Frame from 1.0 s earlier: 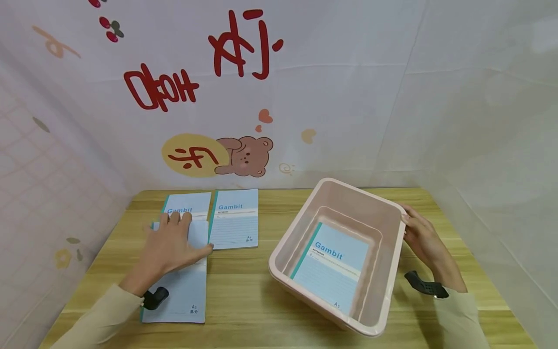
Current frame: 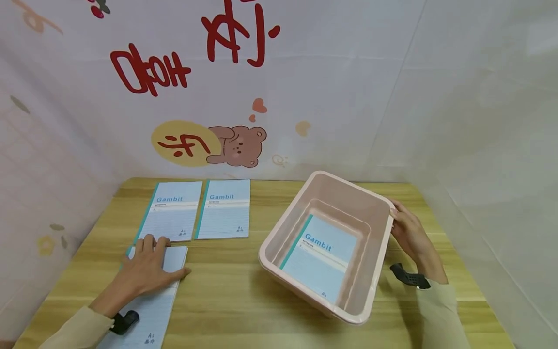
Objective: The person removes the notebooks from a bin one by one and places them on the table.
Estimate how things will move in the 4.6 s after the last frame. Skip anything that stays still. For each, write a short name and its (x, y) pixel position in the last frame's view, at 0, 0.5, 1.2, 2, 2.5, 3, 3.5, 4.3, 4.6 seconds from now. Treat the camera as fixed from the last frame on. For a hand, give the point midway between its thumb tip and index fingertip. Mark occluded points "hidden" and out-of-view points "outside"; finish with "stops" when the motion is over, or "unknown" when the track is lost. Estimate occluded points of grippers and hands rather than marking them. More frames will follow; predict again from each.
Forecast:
left hand: (178, 260) (186, 243) (216, 209) (274, 186) (319, 179) (356, 186) (366, 209) (357, 235) (356, 239)

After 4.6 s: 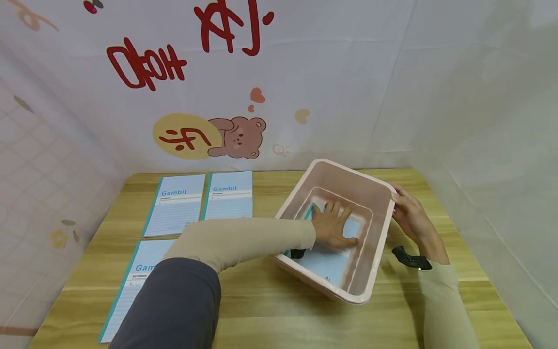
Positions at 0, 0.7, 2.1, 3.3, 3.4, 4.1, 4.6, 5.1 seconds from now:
light blue Gambit notebook: (324, 243) (325, 243) (329, 238) (330, 189) (328, 186) (264, 171) (225, 197) (215, 234)
left hand: (358, 225) (356, 226) (358, 220) (366, 157) (362, 149) (293, 125) (246, 155) (235, 201)

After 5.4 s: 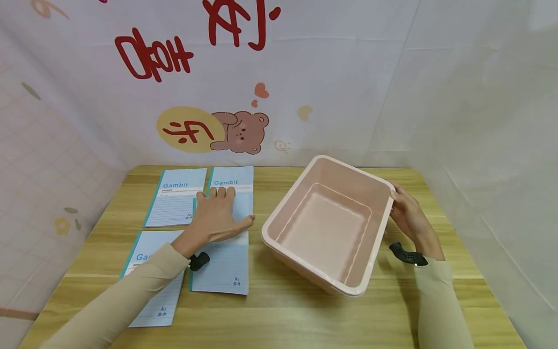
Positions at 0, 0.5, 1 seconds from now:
light blue Gambit notebook: (221, 243) (221, 263) (220, 266)
left hand: (242, 208) (246, 229) (247, 232)

